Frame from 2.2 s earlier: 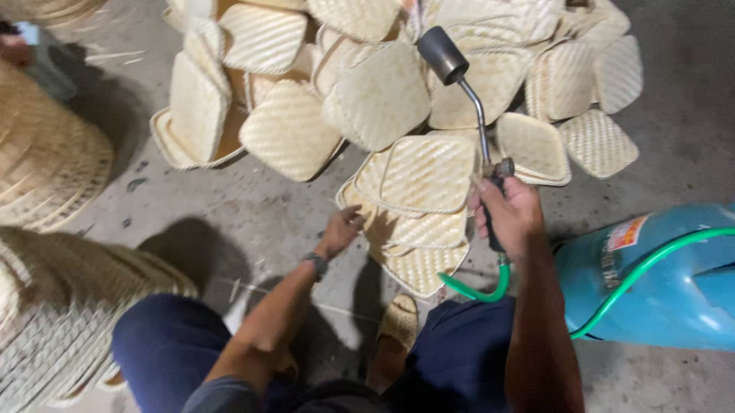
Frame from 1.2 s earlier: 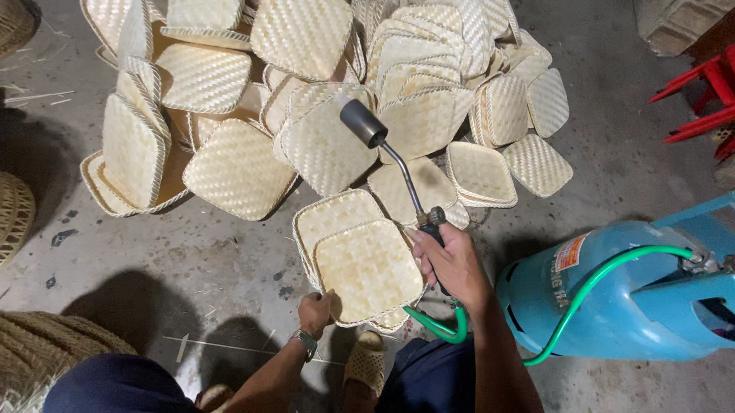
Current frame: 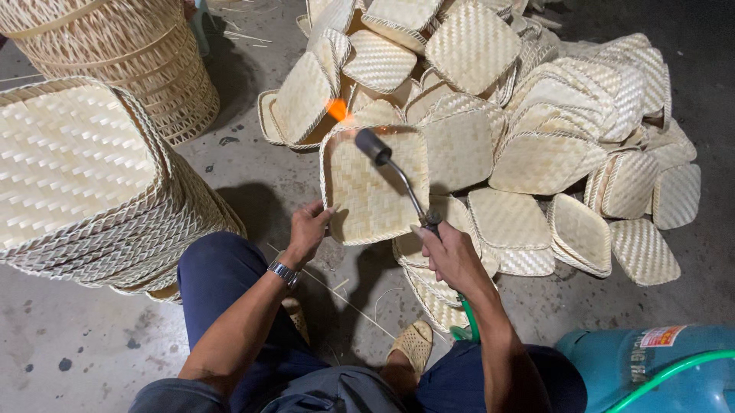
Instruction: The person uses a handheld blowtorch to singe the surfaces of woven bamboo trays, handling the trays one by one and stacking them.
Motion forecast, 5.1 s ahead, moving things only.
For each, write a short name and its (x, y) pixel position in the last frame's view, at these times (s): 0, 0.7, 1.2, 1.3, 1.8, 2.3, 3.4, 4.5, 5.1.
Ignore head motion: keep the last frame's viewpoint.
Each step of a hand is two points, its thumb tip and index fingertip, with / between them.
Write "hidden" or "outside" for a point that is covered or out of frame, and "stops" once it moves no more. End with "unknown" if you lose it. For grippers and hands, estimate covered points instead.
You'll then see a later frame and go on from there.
gas blowtorch with green hose: (411, 195) (463, 196) (457, 188) (466, 190) (482, 194) (467, 212) (527, 178) (419, 211) (406, 227)
square woven bamboo tray: (376, 184) (365, 169) (374, 172) (372, 171) (367, 161) (341, 127) (419, 187) (384, 190) (305, 117)
left hand: (333, 207)/(338, 204) (325, 198)/(328, 192) (325, 188)/(323, 176) (325, 187)/(323, 175) (319, 180)/(318, 173) (305, 164)/(308, 158) (381, 244)/(385, 238) (338, 202)/(336, 197) (288, 169)/(282, 162)
right hand: (417, 232)/(422, 247) (465, 228)/(470, 248) (469, 224)/(473, 246) (470, 224)/(471, 243) (489, 227)/(495, 249) (478, 248)/(485, 269) (467, 214)/(480, 222) (431, 251)/(432, 271) (422, 267)/(430, 284)

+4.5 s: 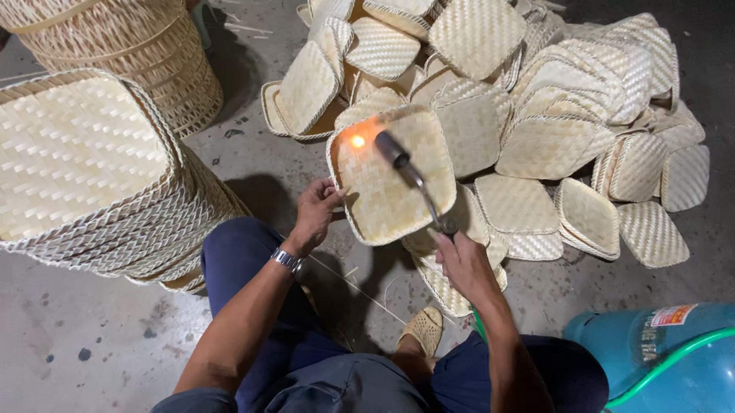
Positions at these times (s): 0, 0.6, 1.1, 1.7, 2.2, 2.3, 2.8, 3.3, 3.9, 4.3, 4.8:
gas blowtorch with green hose: (426, 197) (413, 213) (438, 190) (458, 185) (463, 180) (460, 175) (503, 151) (507, 159) (480, 171) (474, 189) (444, 206)
square woven bamboo tray: (392, 174) (319, 101) (321, 110) (330, 125) (340, 141) (347, 151) (384, 180) (409, 215) (418, 234) (394, 192) (364, 192)
left hand: (344, 190)/(342, 185) (292, 158)/(287, 151) (289, 157)/(285, 150) (287, 152)/(284, 142) (288, 147)/(290, 135) (293, 149)/(295, 137) (320, 172)/(330, 168) (345, 189)/(354, 183) (413, 170)/(418, 186) (397, 181)/(395, 189) (353, 181)/(360, 170)
right hand: (439, 237)/(439, 257) (429, 253)/(437, 270) (449, 226)/(455, 247) (467, 218)/(474, 245) (472, 207)/(479, 236) (469, 201)/(475, 229) (488, 190)/(489, 208) (477, 205)/(488, 204) (439, 219)/(455, 220) (467, 220)/(465, 233) (454, 232)/(456, 257)

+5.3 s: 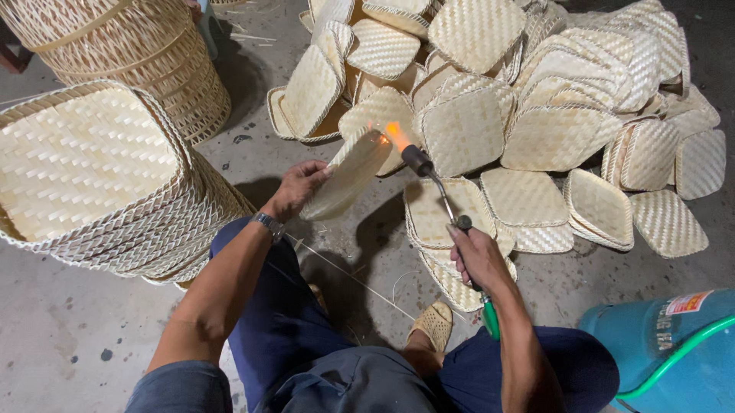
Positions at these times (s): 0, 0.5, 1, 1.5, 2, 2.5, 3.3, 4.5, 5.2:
gas blowtorch with green hose: (444, 200) (445, 190) (446, 197) (431, 200) (455, 200) (430, 204) (513, 165) (509, 170) (437, 193)
square woven bamboo tray: (347, 174) (351, 162) (356, 151) (357, 139) (330, 126) (319, 119) (366, 146) (383, 182) (370, 160)
left hand: (328, 169)/(332, 173) (311, 159)/(318, 156) (298, 147)/(303, 143) (299, 150)/(305, 142) (274, 144)/(284, 136) (270, 141)/(279, 134) (306, 172)/(316, 158) (340, 165)/(348, 168) (318, 164)/(325, 165)
right hand: (449, 227)/(451, 253) (461, 222)/(461, 247) (468, 227)/(469, 253) (453, 233)/(455, 256) (471, 236)/(477, 262) (446, 241)/(451, 265) (485, 201)/(484, 200) (501, 205)/(499, 221) (450, 231)/(455, 255)

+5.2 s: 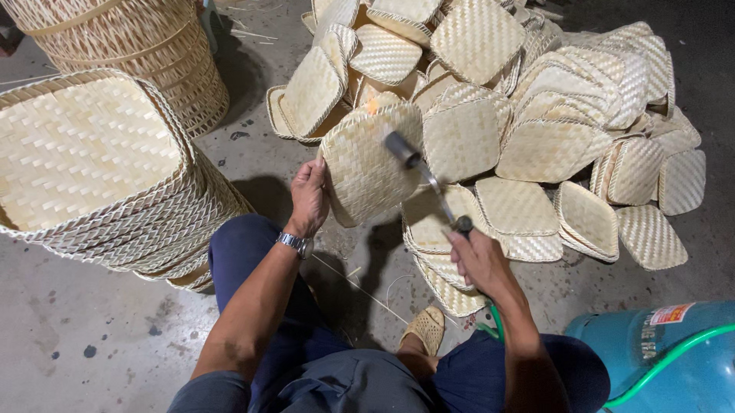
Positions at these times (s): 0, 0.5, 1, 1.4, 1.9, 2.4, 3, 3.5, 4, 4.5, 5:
gas blowtorch with green hose: (439, 195) (419, 222) (450, 205) (466, 196) (432, 189) (425, 220) (486, 174) (503, 169) (489, 171) (501, 157) (571, 169)
square woven bamboo tray: (371, 162) (339, 119) (321, 111) (333, 121) (372, 150) (357, 137) (344, 115) (124, 43) (90, 124) (96, 126) (80, 150)
left hand: (319, 163)/(326, 164) (282, 146)/(290, 137) (257, 141)/(271, 126) (259, 131)/(271, 118) (313, 137)/(317, 144) (297, 133)/(307, 131) (301, 113)/(306, 113) (190, 106)/(185, 105) (150, 161)/(155, 168) (165, 174)/(162, 164) (398, 229)/(398, 212)
right hand: (451, 233)/(455, 257) (442, 255)/(449, 274) (458, 240)/(465, 264) (474, 230)/(480, 256) (453, 227)/(455, 244) (453, 248)/(463, 268) (492, 215)/(493, 236) (508, 209)/(508, 232) (496, 210)/(498, 230) (506, 199)/(508, 219) (564, 205)/(555, 224)

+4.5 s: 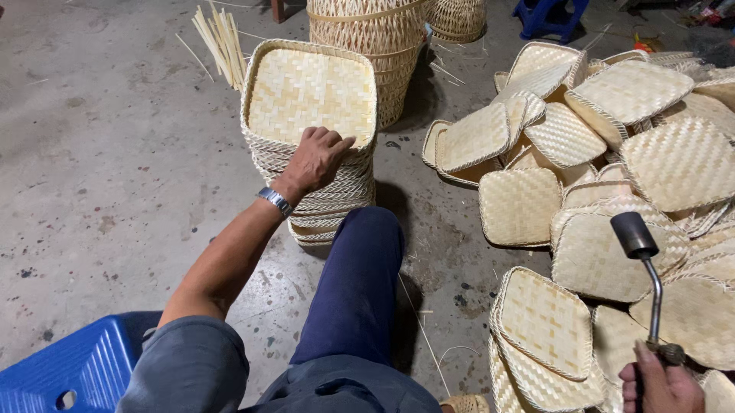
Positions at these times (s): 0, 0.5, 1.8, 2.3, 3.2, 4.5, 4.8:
gas blowtorch with green hose: (657, 301) outside (697, 348) (558, 281) (618, 294) (634, 290) (671, 311)
square woven bamboo tray: (310, 96) (291, 104) stops
square woven bamboo tray with darker flecks: (544, 322) (544, 322) (552, 298) (530, 258) (520, 230) (527, 227) (543, 256)
left hand: (348, 153)/(350, 145) (496, 303)/(504, 288) (505, 288)/(506, 291) (468, 251)/(477, 245) (458, 229)/(466, 219) (460, 244)/(468, 237) (468, 280)/(476, 273)
right hand: (640, 347)/(630, 370) (725, 400)/outside (677, 384)/(653, 399) (565, 323)/(555, 346) (599, 329)/(585, 347) (572, 314)/(566, 328) (598, 321)/(601, 339)

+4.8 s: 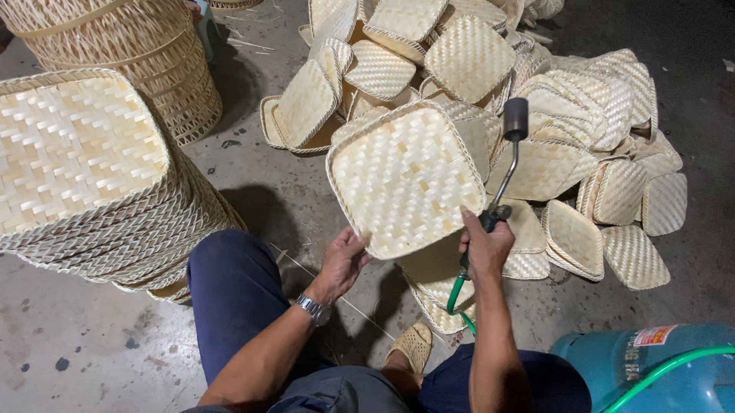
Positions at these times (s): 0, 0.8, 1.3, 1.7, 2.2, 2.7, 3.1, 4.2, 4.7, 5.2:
gas blowtorch with green hose: (508, 174) (507, 176) (411, 217) (437, 205) (438, 199) (423, 214) (451, 200) (417, 191) (438, 204) (435, 197)
square woven bamboo tray with darker flecks: (405, 179) (403, 226) (370, 191) (367, 188) (374, 175) (330, 107) (335, 118) (371, 159) (347, 120) (368, 145)
left hand: (360, 233)/(365, 222) (352, 205)/(356, 203) (336, 195)/(334, 184) (329, 190)/(328, 175) (327, 188)/(330, 180) (290, 151)/(293, 144) (284, 152)/(291, 146) (319, 157)/(325, 154) (300, 140)/(305, 131) (321, 152)/(324, 146)
right hand: (467, 210)/(475, 222) (490, 215)/(492, 226) (433, 255)/(440, 272) (443, 247)/(449, 264) (445, 239)/(449, 257) (436, 261)/(444, 276) (460, 241)/(473, 262) (438, 227)/(453, 244) (451, 245)/(465, 263) (444, 239)/(456, 255)

